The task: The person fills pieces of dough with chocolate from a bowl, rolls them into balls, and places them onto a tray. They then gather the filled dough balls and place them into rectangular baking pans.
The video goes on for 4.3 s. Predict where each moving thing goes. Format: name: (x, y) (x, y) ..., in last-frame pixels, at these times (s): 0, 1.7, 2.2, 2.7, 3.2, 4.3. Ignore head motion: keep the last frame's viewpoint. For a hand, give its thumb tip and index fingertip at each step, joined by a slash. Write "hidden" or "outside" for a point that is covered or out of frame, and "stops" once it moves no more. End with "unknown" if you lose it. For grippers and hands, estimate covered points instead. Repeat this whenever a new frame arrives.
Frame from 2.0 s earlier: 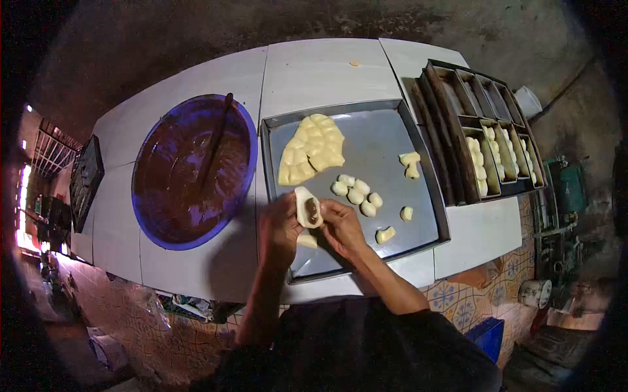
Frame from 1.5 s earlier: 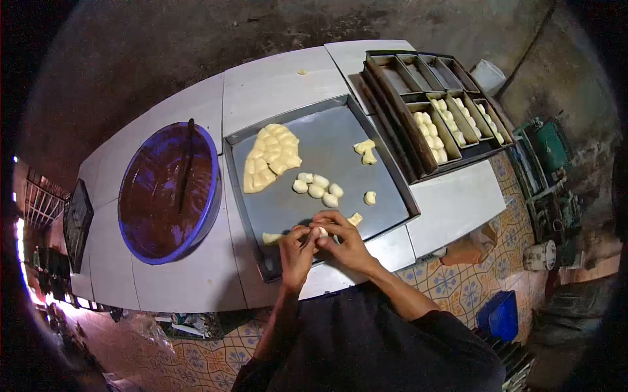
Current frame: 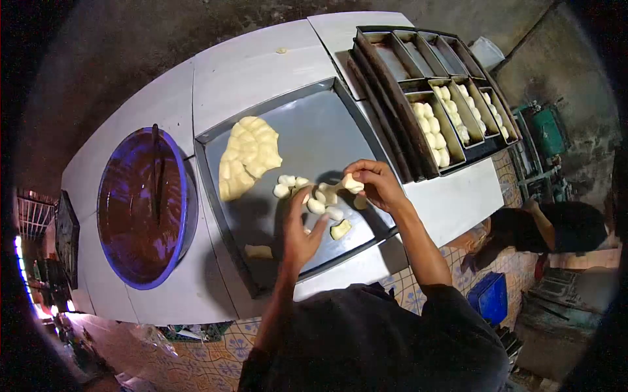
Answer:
dough piece: (351, 183) (184, 191) (188, 186) (275, 252) (317, 263) hidden
left hand: (326, 211)/(311, 187) (139, 198)/(178, 181) (146, 171)/(186, 172) (283, 263)/(276, 241) (314, 252)/(311, 254) (291, 207)/(287, 171)
right hand: (352, 173)/(346, 170) (241, 264)/(232, 204) (249, 227)/(248, 199) (294, 266)/(280, 255) (318, 255)/(317, 241) (328, 216)/(333, 191)

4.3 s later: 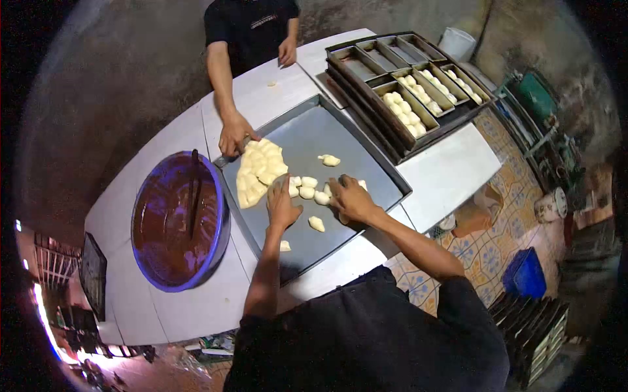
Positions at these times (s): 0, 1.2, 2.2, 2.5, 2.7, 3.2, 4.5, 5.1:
oblong dough piece: (285, 245) (285, 245) (274, 244) (283, 246) (279, 249) (281, 267) (167, 241) (202, 258)
dough piece: hidden hidden (350, 203) (338, 223) stops
bunch of filled dough balls: (310, 190) (454, 35) (420, 50) (420, 50) (420, 50) hidden hidden hidden
left hand: (300, 202)/(291, 170) (482, 29)/outside (291, 245)/(276, 232) (281, 252)/(274, 241) (280, 258)/(269, 242) (265, 286)/(241, 273) (149, 239)/(158, 241) (189, 253)/(192, 257)
right hand: (332, 200)/(331, 178) (458, 41)/(466, 30) (370, 203)/(352, 192) (340, 226)/(334, 221) (343, 225)/(335, 208) (277, 275)/(269, 259) (208, 244)/(208, 228) (223, 245)/(217, 235)

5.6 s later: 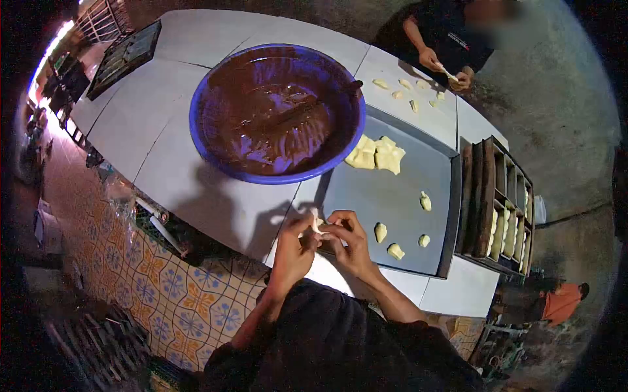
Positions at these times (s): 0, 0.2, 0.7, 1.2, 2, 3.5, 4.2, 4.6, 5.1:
dough piece: (426, 202) (426, 202) (426, 202) (426, 202) (426, 202) (426, 202) (426, 202) (377, 219) (340, 225)
oblong dough piece: (316, 223) (330, 237) (346, 238) (351, 212) stops
dough piece: (380, 232) (380, 232) (380, 232) (377, 232) (298, 157) (348, 243) (353, 220) stops
left hand: (317, 228)/(317, 212) (332, 233)/(332, 233) (345, 248)/(340, 219) (337, 231)/(339, 218) (254, 146)/(288, 139) (353, 228)/(347, 219) (335, 213)/(339, 207) (358, 224)/(360, 210) (315, 210)/(332, 207)
right hand: (325, 235)/(322, 220) (337, 232)/(334, 225) (347, 242)/(341, 217) (373, 238)/(372, 222) (334, 188)/(316, 177) (356, 230)/(353, 222) (409, 200)/(407, 183) (381, 217)/(379, 204) (321, 230)/(321, 200)

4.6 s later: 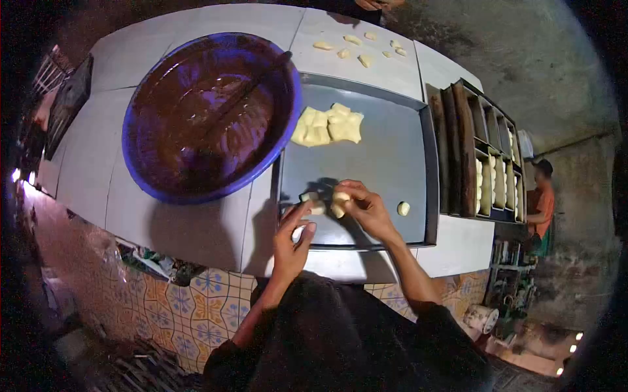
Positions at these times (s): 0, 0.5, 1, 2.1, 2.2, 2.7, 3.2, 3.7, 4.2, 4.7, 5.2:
dough piece: (339, 203) (294, 226) hidden (324, 240) (329, 240) (334, 207) stops
dough piece: (373, 227) (373, 227) (373, 227) (373, 227) (373, 227) (347, 225) (312, 221) (291, 199) (284, 202) (279, 206) (316, 227)
left hand: (313, 220)/(312, 204) (258, 221)/(280, 207) (230, 131)/(232, 135) (321, 227)/(316, 228) (326, 231)/(317, 223) (294, 215)/(294, 206) (308, 235)/(301, 217) (227, 212)/(259, 197) (263, 125)/(267, 141) (251, 200)/(265, 190) (311, 224)/(309, 223)
right hand: (341, 203)/(337, 188) (265, 246)/(264, 206) (241, 192)/(275, 140) (323, 237)/(319, 224) (333, 228)/(333, 207) (350, 213)/(347, 182) (307, 229)/(305, 207) (283, 216)/(267, 194) (271, 160)/(298, 131) (296, 203)/(287, 203) (314, 230)/(309, 220)

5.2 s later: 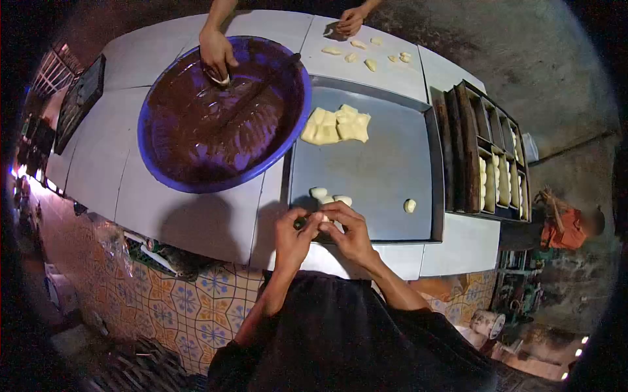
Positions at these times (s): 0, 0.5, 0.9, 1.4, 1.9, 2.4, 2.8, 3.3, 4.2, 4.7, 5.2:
dough piece: (325, 219) (347, 188) (344, 193) stops
slab of divided dough: (336, 125) (336, 125) (336, 125) (336, 125) (336, 125) (336, 125) (336, 125) (336, 125) (321, 119) (328, 123) (328, 123)
dough piece: hidden hidden hidden (430, 136) (395, 248) (380, 239) (367, 231) stops
dough piece: hidden hidden hidden hidden (412, 204) (410, 160) (368, 148) stops
dough piece: hidden hidden hidden hidden hidden hidden (361, 99) (381, 111) stops
dough piece: hidden hidden hidden hidden hidden hidden hidden hidden (390, 138) (381, 189) (352, 214)
left hand: (321, 214)/(318, 213) (333, 202)/(325, 180) (340, 173)/(333, 141) (357, 130)/(355, 110) (389, 243)/(407, 224) (369, 239)/(385, 222) (348, 122)/(343, 100) (420, 206)/(419, 187) (322, 135)/(324, 115) (383, 200)/(386, 177) (368, 206)/(376, 187)
right hand: (323, 219)/(319, 210) (351, 197)/(344, 177) (369, 149)/(362, 138) (439, 131)/(444, 129) (422, 185)/(423, 179) (403, 134)/(410, 123) (367, 93)/(368, 86) (375, 133)/(374, 117) (396, 141)/(398, 127) (394, 185)/(384, 176) (372, 196)/(363, 186)

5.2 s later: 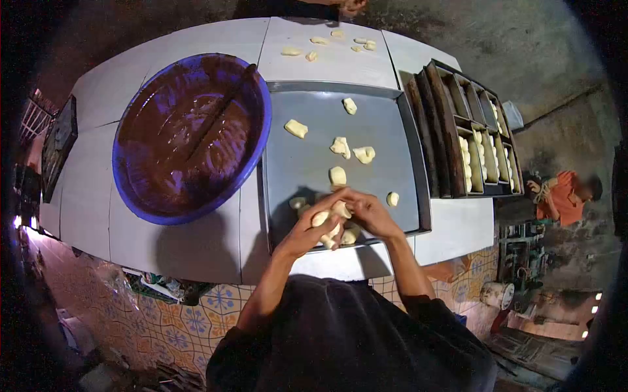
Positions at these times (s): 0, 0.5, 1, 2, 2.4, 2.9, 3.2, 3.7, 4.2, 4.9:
dough piece: (338, 175) (338, 175) (338, 175) (338, 175) (338, 175) (338, 175) (338, 175) (338, 175) (338, 175) (304, 223)
dough piece: (328, 223) (318, 220) (247, 235) (229, 175) (250, 184) (272, 193) (303, 227) (326, 242) (335, 226) (342, 213)
left hand: (341, 215)/(348, 191) (310, 211)/(322, 195) (232, 215)/(245, 211) (187, 176)/(229, 152) (247, 124)/(262, 140) (245, 179)/(258, 173) (299, 233)/(294, 211) (320, 238)/(317, 233) (325, 233)/(317, 213) (287, 218)/(296, 205)
right hand: (346, 201)/(336, 191) (318, 230)/(318, 208) (401, 189)/(414, 175) (285, 211)/(292, 153) (258, 155)/(277, 124) (295, 191)/(285, 187) (310, 238)/(302, 223) (321, 238)/(319, 231) (335, 230)/(329, 204) (302, 243)/(293, 211)

